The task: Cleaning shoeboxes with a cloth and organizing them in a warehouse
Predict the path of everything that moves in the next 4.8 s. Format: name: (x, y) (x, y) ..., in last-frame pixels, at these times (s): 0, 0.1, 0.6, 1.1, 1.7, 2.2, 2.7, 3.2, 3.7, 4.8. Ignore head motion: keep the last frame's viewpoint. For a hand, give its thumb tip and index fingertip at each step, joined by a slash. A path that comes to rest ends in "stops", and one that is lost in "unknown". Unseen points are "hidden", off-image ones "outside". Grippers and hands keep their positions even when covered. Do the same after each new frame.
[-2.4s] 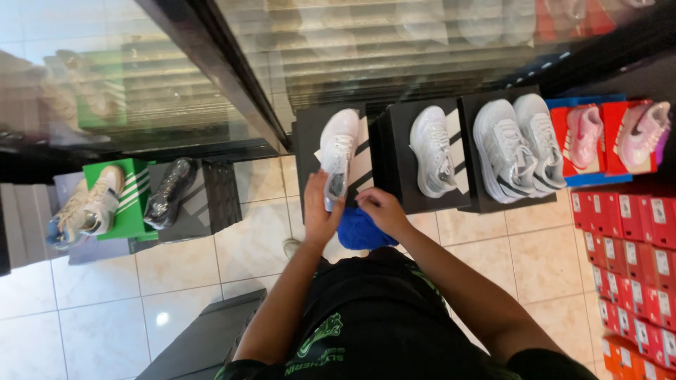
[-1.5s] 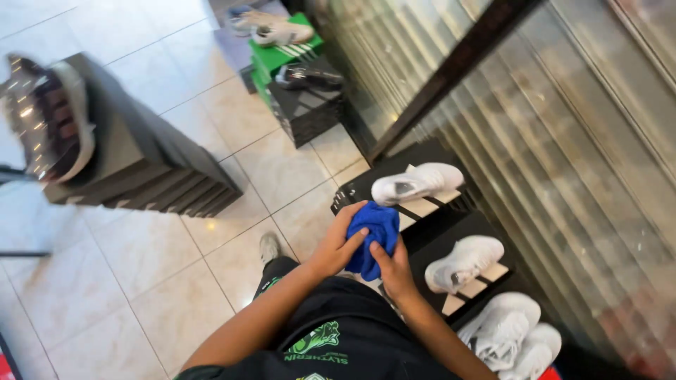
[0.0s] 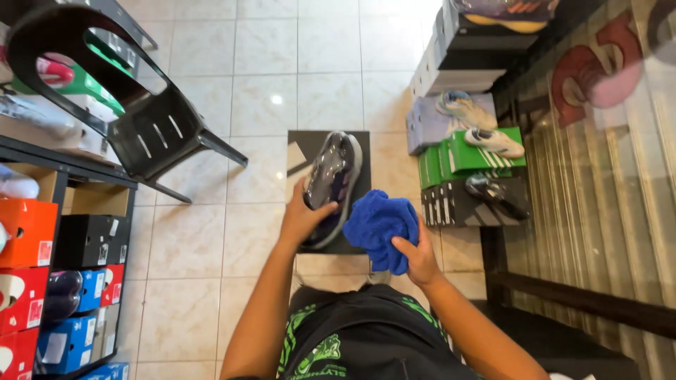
blue cleaning cloth: (380, 228) (365, 215) (296, 198) (404, 149) (366, 239) (382, 221) (421, 203) (338, 213) (349, 222) (431, 191)
dark plastic-wrapped sneaker with cream sole: (332, 185) (326, 180) (295, 149) (316, 192) (342, 178) (351, 132) (355, 182) (339, 165) (333, 165) (340, 205)
left hand: (339, 204)/(304, 176) (336, 200)/(306, 175) (301, 192)/(292, 155) (304, 227)/(319, 174) (306, 207)/(343, 173) (341, 179)/(341, 142) (333, 150)/(360, 137) (322, 160)/(337, 161) (319, 167)/(331, 156) (318, 220)/(340, 175)
right hand: (393, 238)/(402, 210) (378, 229)/(389, 200) (294, 214)/(317, 191) (408, 148)/(410, 144) (387, 217)/(391, 205) (375, 230)/(375, 218) (416, 202)/(409, 194) (337, 228)/(364, 190) (345, 237)/(377, 213) (443, 206)/(453, 199)

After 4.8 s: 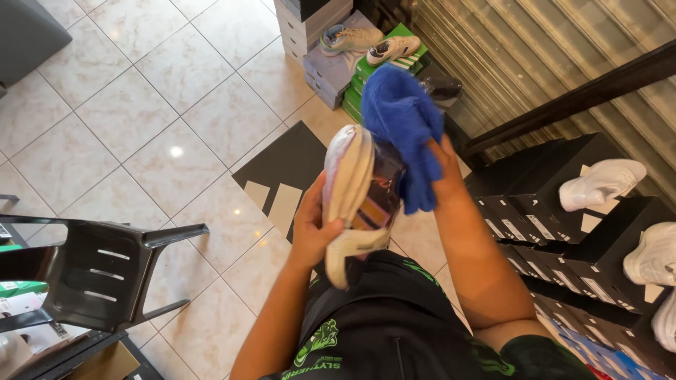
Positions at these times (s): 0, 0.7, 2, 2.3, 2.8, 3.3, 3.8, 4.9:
blue cleaning cloth: (402, 127) (396, 266) (464, 135) (452, 146) (460, 151) (424, 125) (335, 196) (410, 108)
dark plastic-wrapped sneaker with cream sole: (359, 201) (311, 172) (436, 102) (427, 117) (423, 107) stops
black shoebox with three white stripes: (296, 188) (296, 188) (296, 188) (296, 188) (296, 188) (296, 188) (311, 184) (326, 166)
left hand: (343, 226)/(325, 175) (303, 212)/(291, 180) (390, 112)/(383, 112) (391, 124)/(385, 126) (390, 127)/(381, 129) (406, 137)/(404, 125) (306, 220)/(288, 219) (430, 166)/(413, 136)
right hand: (423, 131)/(422, 119) (395, 270)/(372, 225) (474, 110)/(472, 111) (460, 124)/(461, 125) (475, 132)/(479, 130) (442, 112)/(438, 102) (343, 203)/(330, 179) (415, 122)/(411, 101)

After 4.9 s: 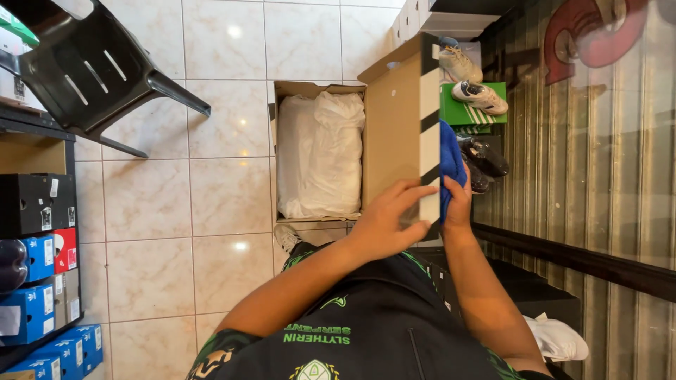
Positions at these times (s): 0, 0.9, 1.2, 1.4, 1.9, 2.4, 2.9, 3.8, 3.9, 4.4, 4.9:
blue cleaning cloth: (451, 164) (309, 182) (336, 95) (289, 137) (290, 115) (300, 143) (271, 101) (269, 216) (287, 230) (371, 230) (328, 198)
black shoebox with three white stripes: (343, 151) (321, 146) stops
left hand: (427, 226)/(436, 189) (279, 181)/(270, 160) (294, 183)/(269, 160) (293, 182)/(269, 161) (291, 183)/(268, 161) (306, 176)/(299, 145) (273, 109)/(266, 101) (294, 229)/(278, 228) (309, 225)/(294, 226) (384, 240)/(375, 237) (337, 199)/(335, 175)
right hand: (445, 178)/(456, 159) (312, 212)/(297, 187) (328, 120)/(331, 87) (286, 162)/(275, 130) (278, 142)/(281, 105) (331, 165)/(337, 135) (332, 164)/(336, 137) (333, 161)/(337, 135) (334, 161)/(337, 134) (333, 161)/(336, 134) (329, 227)/(334, 183)

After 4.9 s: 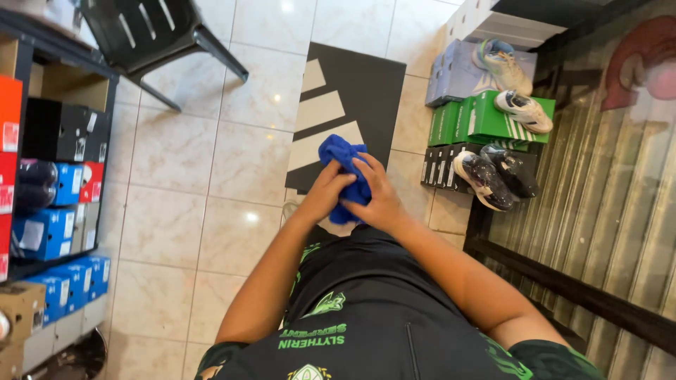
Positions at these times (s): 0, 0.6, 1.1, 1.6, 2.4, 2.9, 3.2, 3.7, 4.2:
blue cleaning cloth: (345, 174) (393, 158) (391, 146) (411, 84) (376, 70) (318, 30) (317, 130) (324, 85) (294, 159)
left hand: (354, 176)/(358, 153) (344, 154)/(338, 126) (343, 157)/(337, 129) (345, 160)/(341, 133) (349, 161)/(345, 133) (348, 162)/(340, 130) (329, 160)/(292, 120) (317, 69)/(317, 63) (299, 142)/(302, 139)
right hand: (341, 204)/(355, 160) (397, 165)/(411, 159) (397, 142)/(395, 144) (419, 85)/(424, 71) (366, 62)/(365, 71) (328, 22)/outside (326, 127)/(304, 114) (352, 149)/(361, 109) (349, 149)/(356, 110)

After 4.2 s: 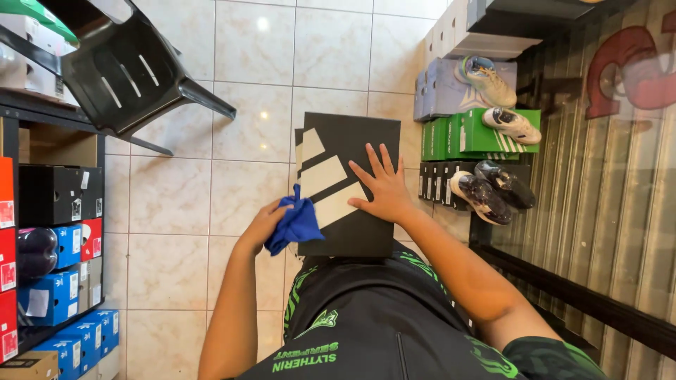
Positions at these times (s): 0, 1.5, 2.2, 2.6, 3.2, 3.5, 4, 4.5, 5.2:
blue cleaning cloth: (295, 223) (446, 242) (414, 192) (384, 217) (277, 238) (280, 240) (277, 247) (199, 308) outside
black shoebox with three white stripes: (349, 185) (389, 191) (391, 187) (387, 185) (350, 173) (357, 178) (358, 182) (265, 213) (181, 285)
left hand: (298, 207)/(300, 198) (438, 262)/(447, 250) (409, 199)/(417, 182) (384, 203)/(389, 193) (301, 217)/(286, 209) (314, 210)/(309, 192) (307, 211)/(303, 190) (236, 263)/(228, 216) (209, 342)/(206, 314)
right hand: (348, 203)/(349, 163) (465, 252)/(486, 193) (466, 255)/(483, 194) (425, 248)/(459, 195) (364, 209)/(381, 170) (375, 202)/(391, 187) (382, 212)/(391, 189) (313, 232)/(324, 200) (242, 288)/(246, 247)

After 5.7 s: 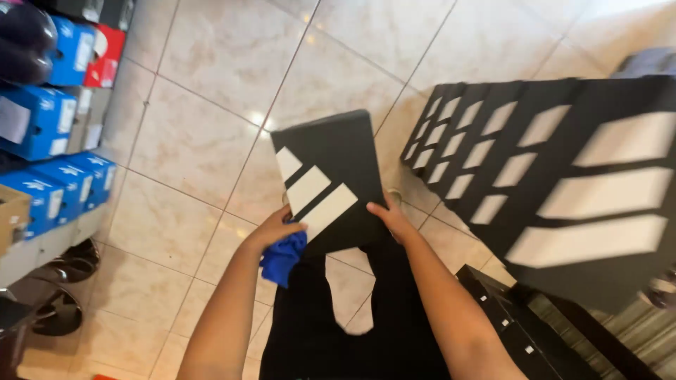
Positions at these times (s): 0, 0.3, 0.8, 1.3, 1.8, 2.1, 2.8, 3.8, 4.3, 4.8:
blue cleaning cloth: (283, 256) (297, 205) (298, 195) (424, 272) (566, 217) (638, 149) (567, 151) (558, 162) (496, 101) (494, 67)
black shoebox with three white stripes: (330, 182) (328, 148) (320, 134) (326, 134) stops
left hand: (307, 228)/(304, 206) (315, 182)/(310, 168) (308, 174)/(291, 160) (421, 250)/(435, 234) (536, 190)/(523, 158) (525, 186)/(513, 154) (511, 195)/(482, 171) (535, 174)/(537, 154) (499, 131)/(481, 132) (499, 98)/(478, 96)
right hand: (358, 202)/(373, 185) (350, 164)/(361, 154) (348, 159)/(361, 146) (434, 268)/(423, 266) (570, 241)/(569, 229) (610, 189)/(649, 156) (559, 182)/(566, 154) (592, 218)/(647, 148) (581, 223)/(623, 152) (579, 224)/(623, 152)

